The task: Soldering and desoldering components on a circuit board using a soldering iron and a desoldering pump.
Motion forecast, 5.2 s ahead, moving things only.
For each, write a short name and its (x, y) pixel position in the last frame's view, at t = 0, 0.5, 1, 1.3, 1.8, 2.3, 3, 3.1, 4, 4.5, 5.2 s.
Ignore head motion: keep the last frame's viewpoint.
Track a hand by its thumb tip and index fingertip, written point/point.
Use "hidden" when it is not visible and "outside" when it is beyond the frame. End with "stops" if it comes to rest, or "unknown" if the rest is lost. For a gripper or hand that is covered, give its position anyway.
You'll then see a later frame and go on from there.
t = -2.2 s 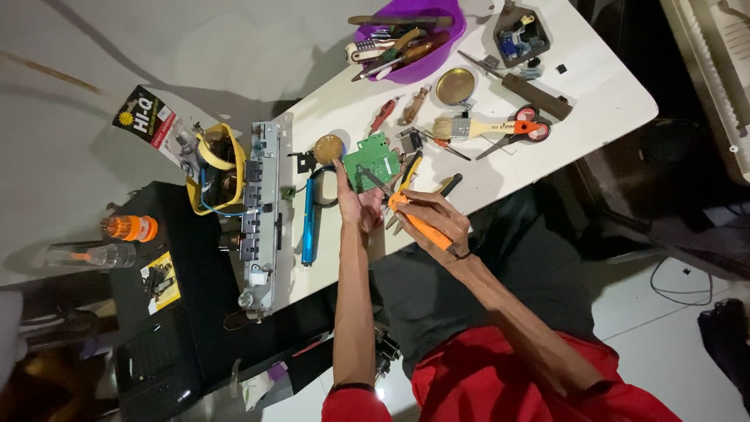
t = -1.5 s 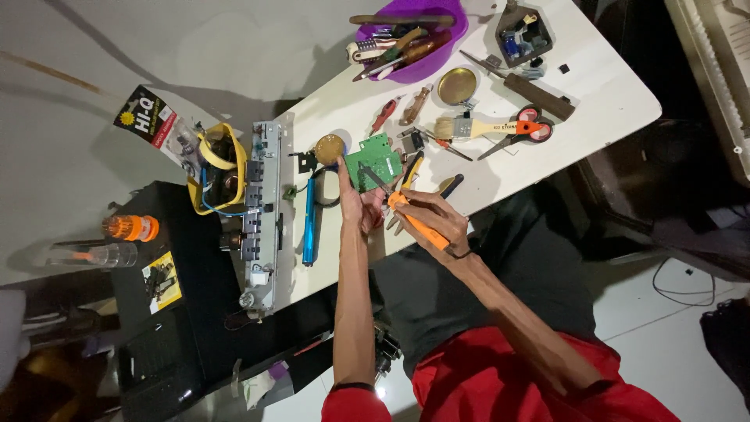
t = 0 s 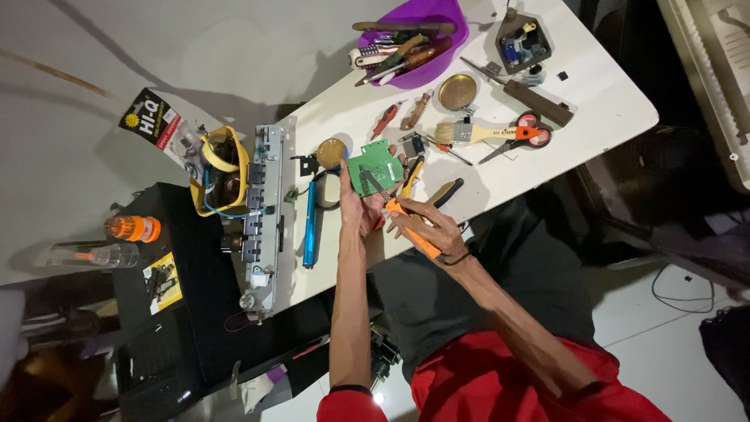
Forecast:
orange soldering iron: (403, 218) (404, 218) (403, 219) (407, 213) (417, 201) (418, 201) (420, 196) (420, 196) (420, 193) (423, 187) (424, 188)
left hand: (344, 158)/(375, 147) (344, 158)/(365, 150) (345, 156)/(369, 149) (343, 156)/(366, 152) (340, 158)/(364, 156) stops
right hand: (396, 224)/(392, 209) (391, 222)/(398, 196) (398, 226)/(391, 213) (409, 218)/(398, 202) (406, 202)/(412, 187) (409, 200)/(413, 189) (411, 196)/(418, 184) (412, 195)/(418, 184) (410, 192)/(420, 182) (411, 181)/(417, 178) (416, 184)/(422, 176)

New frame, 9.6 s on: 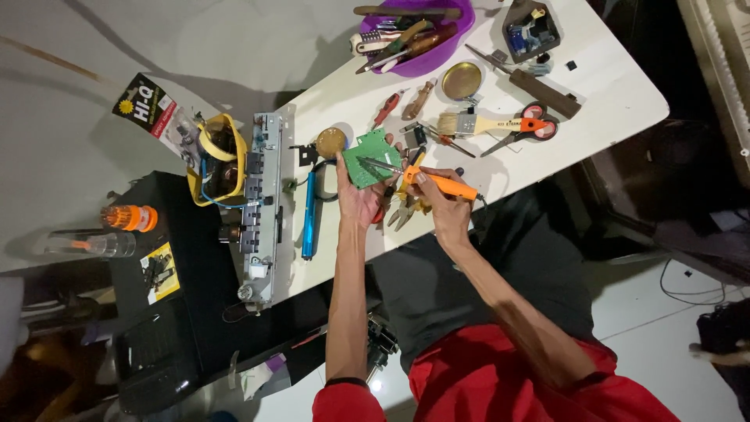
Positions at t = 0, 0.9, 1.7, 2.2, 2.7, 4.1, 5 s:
orange soldering iron: (422, 178) (414, 195) (412, 200) (406, 204) (402, 207) (404, 210) (412, 203)
left hand: (338, 148)/(369, 141) (339, 156)/(364, 152) (339, 148)/(369, 141) (335, 151)/(368, 142) (338, 148)/(375, 135) (345, 154)/(372, 138) (353, 156)/(370, 143)
right hand: (416, 176)/(420, 169) (402, 199)/(409, 181) (402, 200)/(403, 191) (399, 208)/(399, 194) (393, 210)/(391, 202) (397, 224)/(393, 213) (406, 208)/(404, 202)

